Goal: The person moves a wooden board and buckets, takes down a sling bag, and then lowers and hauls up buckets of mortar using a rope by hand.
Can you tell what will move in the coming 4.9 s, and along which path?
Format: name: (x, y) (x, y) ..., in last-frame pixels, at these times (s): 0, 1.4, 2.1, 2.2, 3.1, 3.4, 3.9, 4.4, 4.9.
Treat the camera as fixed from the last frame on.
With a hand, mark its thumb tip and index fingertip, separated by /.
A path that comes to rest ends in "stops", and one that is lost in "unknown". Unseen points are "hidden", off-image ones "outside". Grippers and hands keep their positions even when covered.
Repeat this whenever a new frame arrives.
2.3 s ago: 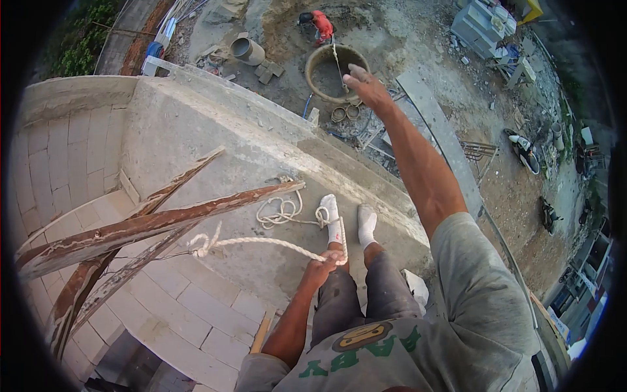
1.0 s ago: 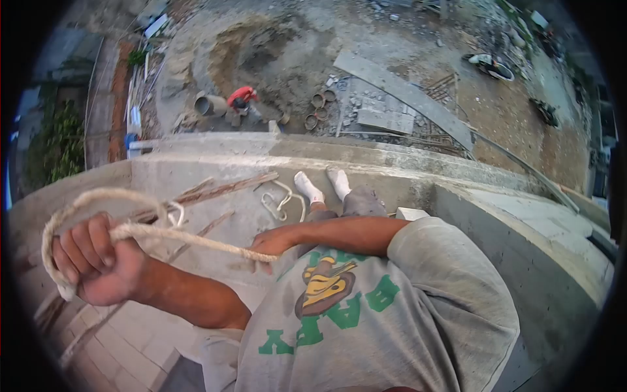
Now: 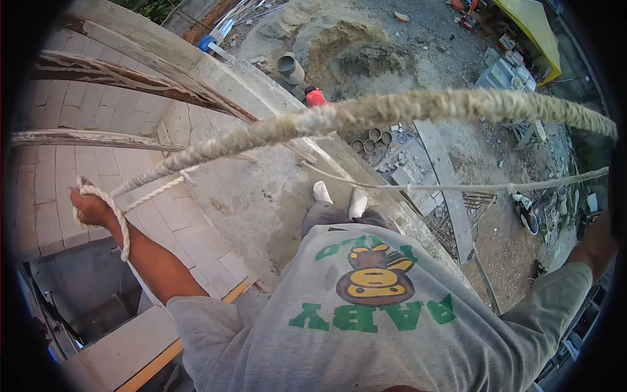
white rope with hook: (294, 125) (313, 169) (320, 168) (321, 167) (324, 169) (319, 167) (320, 165) (326, 161) (329, 156)
left hand: (75, 191)/(80, 187) (299, 195)/(296, 203) (296, 159)/(305, 163) (310, 162)/(318, 166) (310, 164)/(318, 170) (309, 162)/(317, 167) (310, 161)/(317, 167) (311, 159)/(316, 165) (318, 152)/(321, 157)

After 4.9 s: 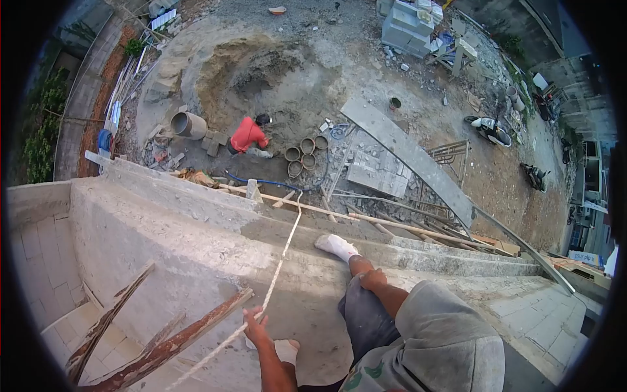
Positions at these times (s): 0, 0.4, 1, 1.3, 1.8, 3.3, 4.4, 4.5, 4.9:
white rope with hook: (266, 302) (266, 299) (273, 288) (272, 293) (269, 293) (273, 281) (280, 258) (286, 254) (312, 265)
left hand: (244, 311)/(256, 310) (257, 292)/(267, 291) (263, 285)/(273, 284) (261, 290)/(271, 289) (261, 290)/(269, 288) (270, 280)/(274, 277) (274, 255)/(279, 253) (284, 249)/(290, 248) (286, 269)/(310, 273)
right hand: (361, 272)/(372, 273) (362, 271)/(373, 270) (365, 274)/(372, 275) (361, 276)/(370, 272) (363, 275)/(371, 272) (371, 275)/(371, 273) (373, 277)/(373, 276) (373, 276)/(373, 277) (320, 236)/(320, 215)

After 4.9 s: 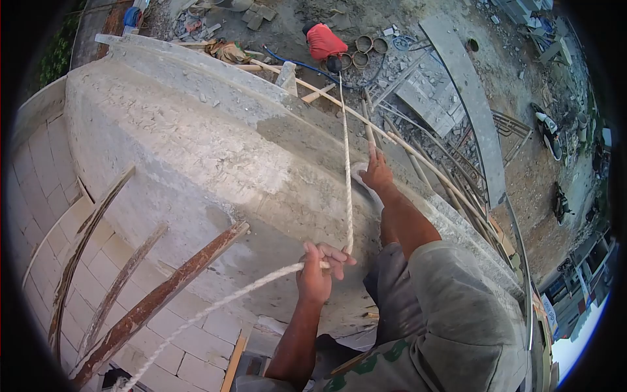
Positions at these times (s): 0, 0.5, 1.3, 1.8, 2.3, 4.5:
white rope with hook: (348, 250) (329, 192) (230, 247) (287, 240) (305, 237) outside
grey mortar bucket: hidden (340, 66) (356, 64) (351, 87) (347, 104) (270, 351)
left hand: (305, 246)/(340, 260) (278, 297)/(303, 308) (205, 175)/(242, 207) unknown
right hand: (362, 174)/(372, 144) (327, 124)/(329, 125) outside unknown

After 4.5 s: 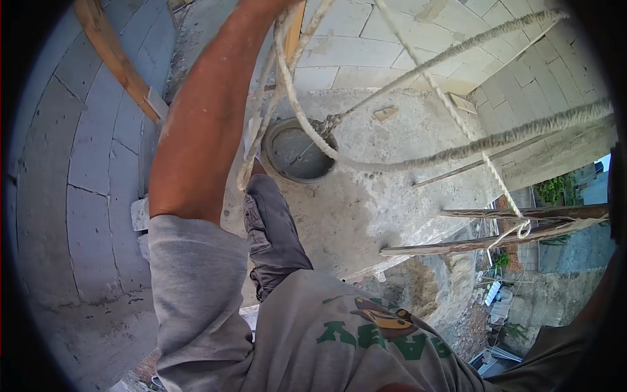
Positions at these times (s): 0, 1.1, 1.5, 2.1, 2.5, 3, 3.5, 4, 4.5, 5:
white rope with hook: (323, 147) outside (315, 76) (382, 271) (389, 304) (382, 298) (374, 293) (367, 290) stops
right hand: outside (311, 129)/(330, 109) (343, 164)/(349, 157) (366, 311)/(370, 311) (344, 317)/(345, 321) (310, 314)/(307, 314) (321, 306)/(316, 306) (314, 306)/(310, 306) stops

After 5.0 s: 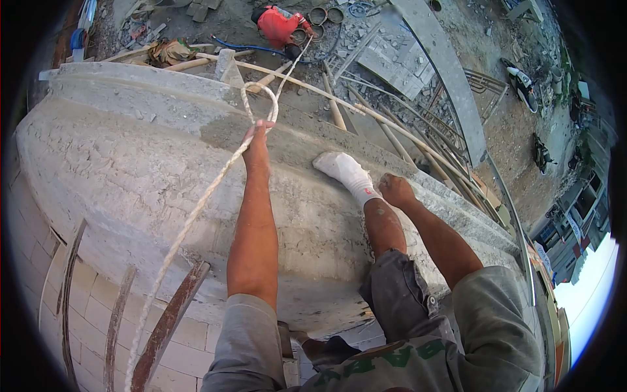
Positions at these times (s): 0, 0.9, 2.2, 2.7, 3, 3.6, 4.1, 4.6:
white rope with hook: (257, 130) (267, 138) (231, 191) (278, 278) outside hidden hidden outside
orange mortar bucket: hidden hidden (271, 51) (266, 62) (252, 111) outside (265, 381) outside
left hand: (260, 122)/(270, 124) (268, 126)/(277, 126) outside outside outside unknown
right hand: (379, 185)/(383, 182) (368, 157)/(371, 150) (264, 92)/(257, 79) (312, 20)/(315, 52) unknown

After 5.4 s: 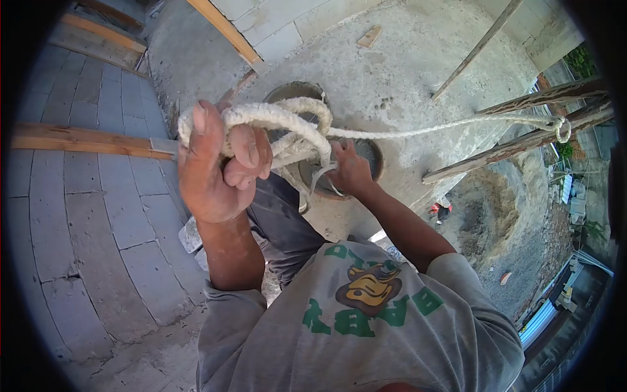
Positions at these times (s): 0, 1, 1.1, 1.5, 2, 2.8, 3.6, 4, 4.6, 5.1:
white rope with hook: (289, 122) (438, 190) (459, 243) (488, 237) (474, 250) (404, 194) (414, 146) (440, 150) (476, 210) (435, 166)
orange mortar bucket: (348, 165) (348, 165) (348, 165) (348, 165) (348, 165) (348, 165) (375, 174) (383, 167) (398, 109) (388, 107)
left hand: (182, 114)/(248, 154) (499, 217)/(478, 212) (518, 263)/(504, 250) (507, 250)/(497, 244) (481, 241)/(468, 243) (423, 233)/(422, 224) (402, 157)/(397, 162) (384, 118)/(384, 132) (380, 67)/(377, 75) (372, 79)/(365, 73)
right hand: (330, 175)/(330, 145) (449, 228)/(451, 227) (461, 254)/(463, 253) (467, 294)/(469, 294) (436, 276)/(435, 274) (431, 237)/(431, 237) (429, 237)/(429, 237) (429, 244)/(429, 245) (423, 254)/(420, 252) (427, 242)/(427, 239)

